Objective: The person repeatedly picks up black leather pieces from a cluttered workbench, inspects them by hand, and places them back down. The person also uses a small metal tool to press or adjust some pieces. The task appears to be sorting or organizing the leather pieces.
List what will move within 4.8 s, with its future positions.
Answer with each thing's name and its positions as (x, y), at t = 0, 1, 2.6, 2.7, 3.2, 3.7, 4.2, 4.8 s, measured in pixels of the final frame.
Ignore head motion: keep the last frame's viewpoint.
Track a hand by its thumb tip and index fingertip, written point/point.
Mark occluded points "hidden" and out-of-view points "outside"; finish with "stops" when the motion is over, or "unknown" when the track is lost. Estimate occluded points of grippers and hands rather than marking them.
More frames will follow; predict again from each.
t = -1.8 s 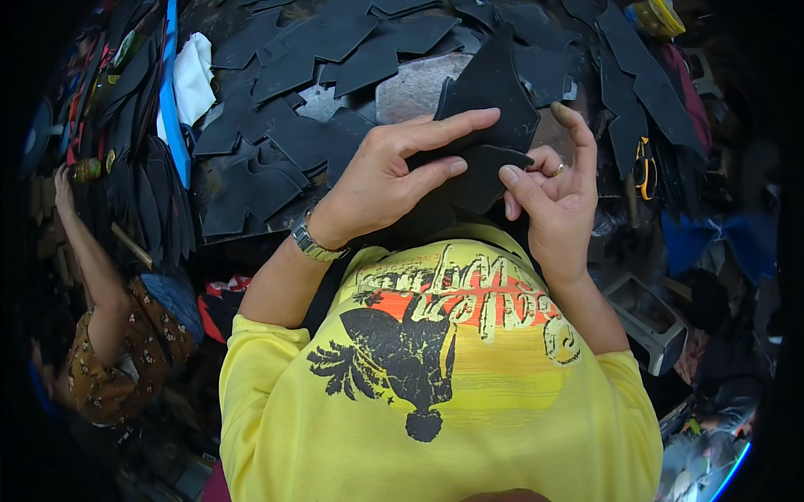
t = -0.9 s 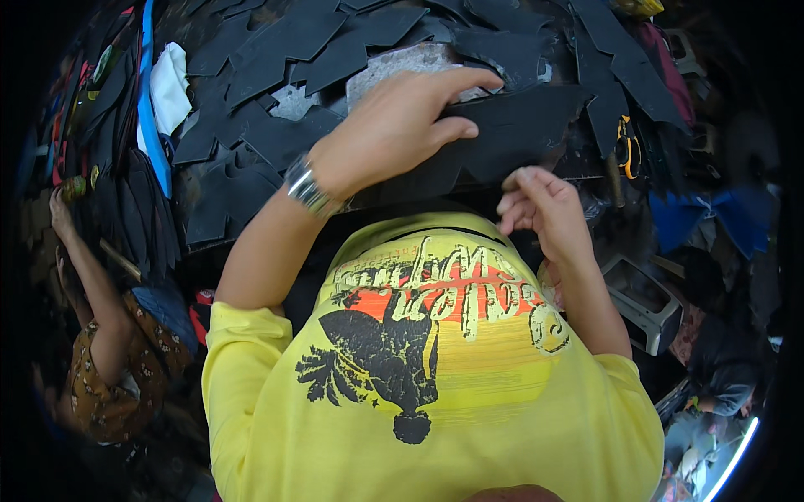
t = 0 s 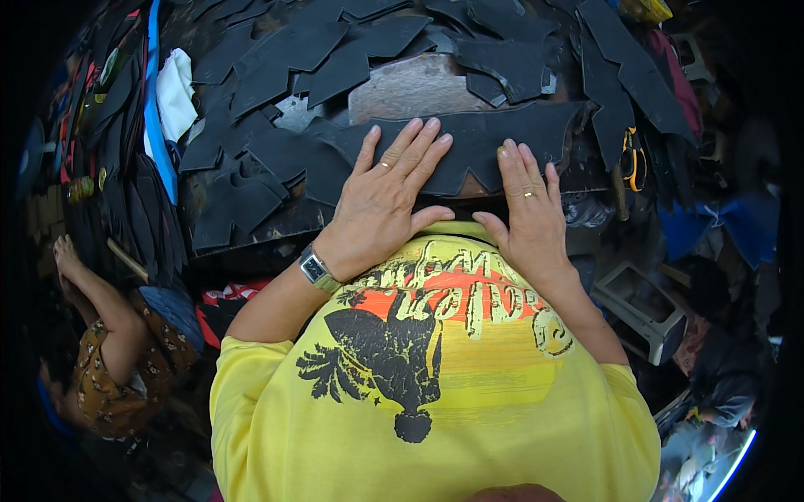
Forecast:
long joined black leather piece: (459, 148) (488, 125) (687, 83) (690, 82) (688, 93) stops
left hand: (449, 218)/(445, 138) (420, 157)/(455, 137) (427, 180)/(439, 166) (427, 180)/(439, 167) (423, 173)/(436, 164) (412, 189)/(420, 179) (402, 194)/(413, 185) (405, 196)/(419, 183)
right hand: (475, 217)/(499, 151) (528, 142)/(536, 121) (683, 96)/(703, 96) (679, 91)/(699, 88) (518, 148)/(519, 130) (493, 157)/(497, 146) stops

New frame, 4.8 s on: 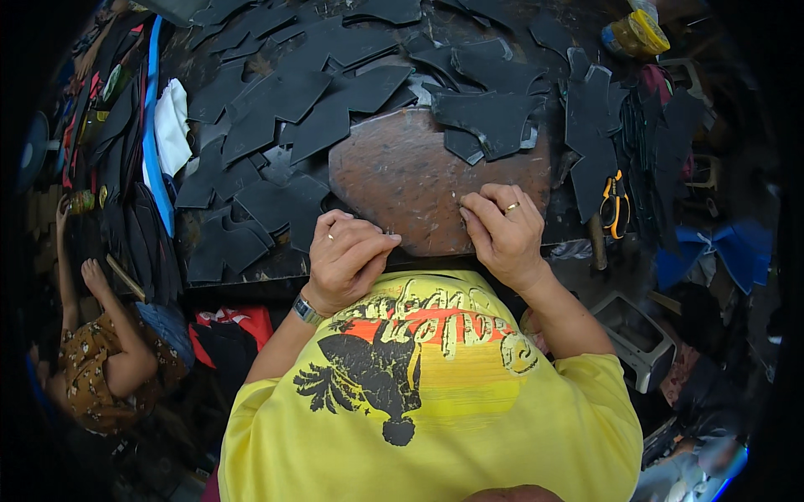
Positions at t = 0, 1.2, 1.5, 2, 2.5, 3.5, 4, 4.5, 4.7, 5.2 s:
left hand: (383, 246)/(395, 238) (389, 247)/(396, 239) (390, 249)/(395, 241) (326, 225)/(338, 213) (344, 245)/(341, 239) (201, 46)/(196, 42) (224, 16)/(202, 34) (227, 23)/(206, 41) (225, 21)/(208, 36) (220, 20)/(203, 30)
right hand: (468, 213)/(468, 200) (470, 209)/(471, 197) (473, 206)/(475, 194) (481, 198)/(479, 183) (477, 207)/(474, 196) (481, 212)/(477, 197) (479, 214)/(475, 198) (473, 221)/(470, 204) stops

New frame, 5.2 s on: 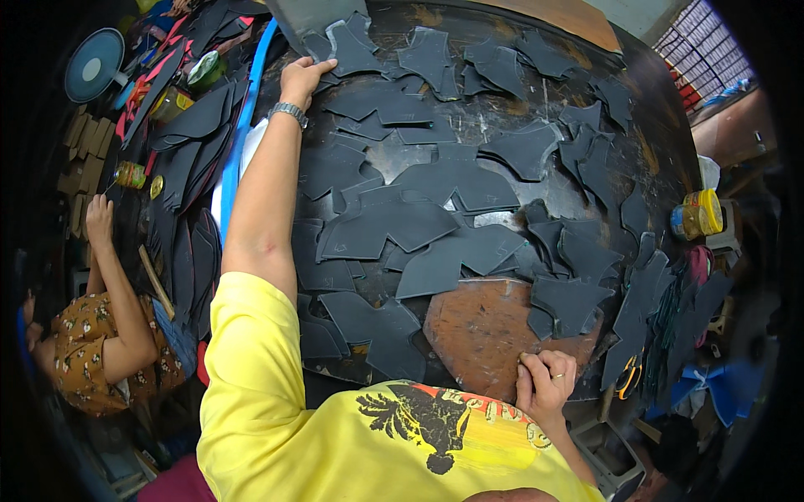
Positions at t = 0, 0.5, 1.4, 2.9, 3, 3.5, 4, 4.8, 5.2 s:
curved black leather side panel: hidden hidden hidden (520, 349) (520, 351) (532, 357) (524, 372) stops
curved black leather side panel: hidden hidden hidden (469, 372) (473, 377) (491, 385) (488, 402) stops
curved black leather side panel: hidden hidden hidden hidden hidden (445, 337) (451, 313) stops
stack of curved black leather panels: (568, 304) (568, 304) (568, 304) (568, 304) (568, 304) (568, 304) (568, 304) (587, 270) (594, 282)
left hand: (336, 62)/(312, 61) (333, 60)/(310, 56) (335, 69)/(321, 69) (475, 349)/(480, 307) (468, 343)/(474, 306) (448, 328)/(454, 290) (437, 304)/(440, 277) (453, 305)/(443, 284) (446, 291)/(440, 267)
right hand: (520, 368)/(524, 359) (526, 367)/(528, 358) (527, 362)/(530, 353) (528, 360)/(526, 351) (536, 361)/(533, 351) (552, 367)/(547, 359) (551, 369)/(550, 366) (568, 293)/(579, 272) (539, 368)/(564, 331)

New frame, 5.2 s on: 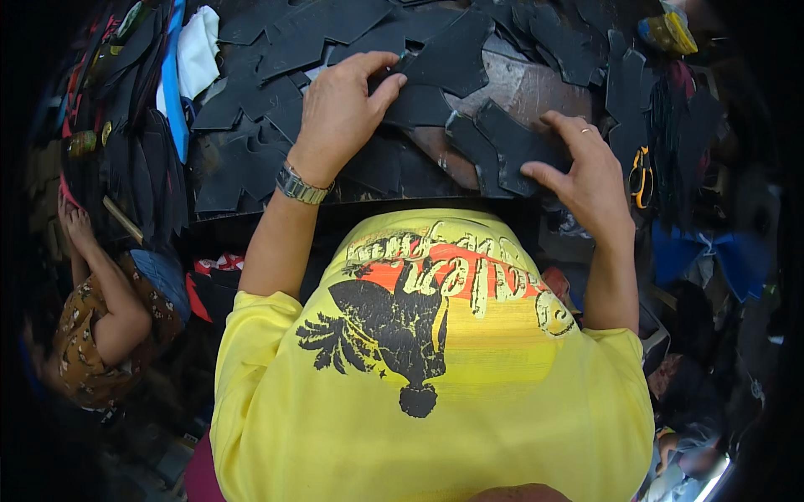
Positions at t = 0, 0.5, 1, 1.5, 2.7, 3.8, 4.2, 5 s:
curved black leather side panel: (518, 148) (551, 134) (568, 53) (568, 53) (568, 53) hidden hidden hidden
curved black leather side panel: (475, 148) (475, 148) (475, 148) (497, 146) (543, 123) (565, 99) stops
curved black leather side panel: (452, 60) (452, 60) (459, 62) (463, 67) (463, 67) (463, 67) (477, 61) (466, 141)
curved black leather side panel: (415, 107) (415, 107) (415, 107) (415, 107) (415, 107) (427, 110) (366, 87) (410, 90)
notched black leather heel piece: hidden hidden hidden hidden outside (511, 178) (515, 195) (545, 189)
left hand: (401, 79)/(390, 62) (402, 76)/(389, 56) (409, 74)/(405, 52) (384, 49)/(382, 29) outside (423, 129)/(425, 98) (465, 109)/(462, 78) (452, 129)/(462, 101)
right hand: (538, 160)/(552, 111) (570, 135)/(578, 127) (510, 152)/(520, 109) (512, 167)/(515, 115) (532, 149)/(557, 91) (530, 165)/(520, 148) (531, 168)/(529, 152) (559, 156)/(559, 137)

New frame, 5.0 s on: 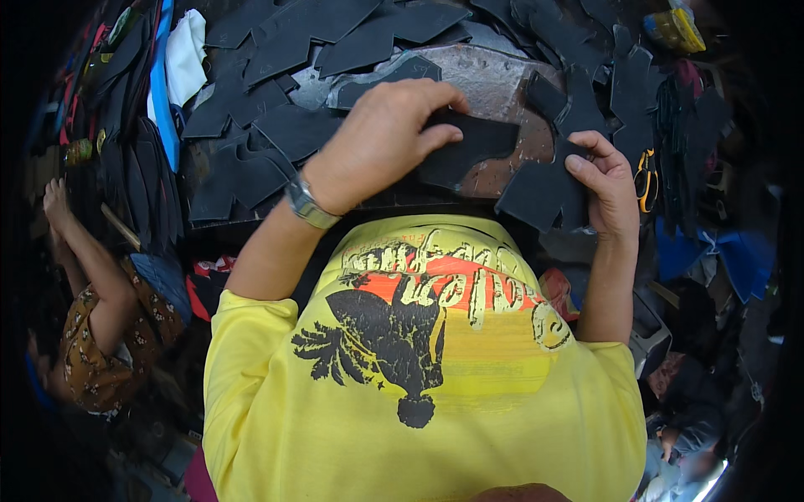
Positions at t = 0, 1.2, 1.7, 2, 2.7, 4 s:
notched black leather heel piece: (546, 191) (520, 172) (521, 173) (520, 173) (518, 169) (512, 169)
left hand: (447, 132)/(457, 102) (465, 187)/(499, 177) (464, 192)/(498, 180) (460, 195)/(503, 176) (460, 191)/(501, 172) (468, 194)/(502, 164)
right hand: (560, 160)/(561, 139) (533, 143)/(538, 136) (535, 143)/(539, 135) (534, 141)/(538, 136) (538, 144)/(541, 120) (519, 133)/(526, 121)

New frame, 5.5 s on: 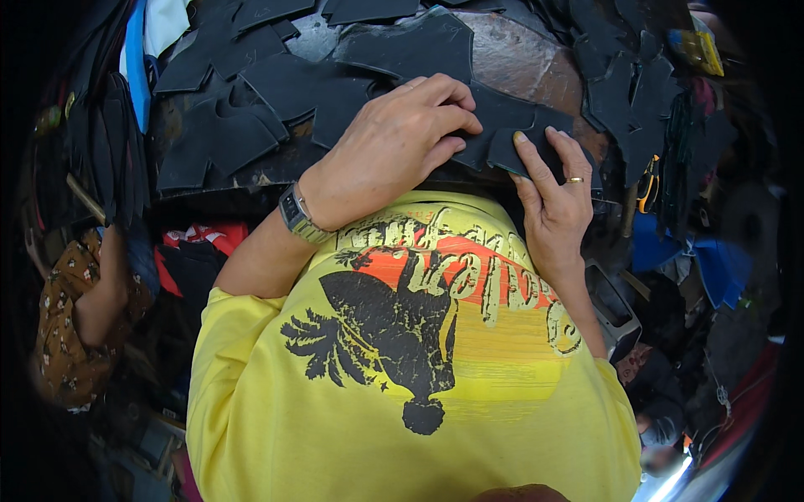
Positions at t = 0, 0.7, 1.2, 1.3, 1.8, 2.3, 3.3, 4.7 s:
curved black leather side panel: (609, 94) (609, 94) (609, 94) (609, 94) (610, 88) (547, 135) (542, 132) (552, 134)
curved black leather side panel: (471, 119) (468, 113) (481, 119) (476, 121) (456, 160) (431, 209) (424, 209) (443, 202)
notched black leather heel piece: (521, 144) (518, 143) (531, 143) (543, 144) (564, 186) (512, 208) (495, 178) (504, 177)
left hand: (452, 143)/(469, 127) (434, 172)/(479, 154) (496, 151)/(502, 110) (512, 141)/(525, 89) (530, 180)/(557, 166) (482, 177)/(476, 155) (459, 160)/(475, 140) (446, 180)/(498, 143)
right hand: (514, 179)/(517, 139) (508, 190)/(512, 139) (516, 177)/(552, 114) (577, 150)/(620, 118) (625, 135)/(645, 122) (595, 110)/(617, 81) (531, 167)/(551, 164) (544, 186)/(553, 165)

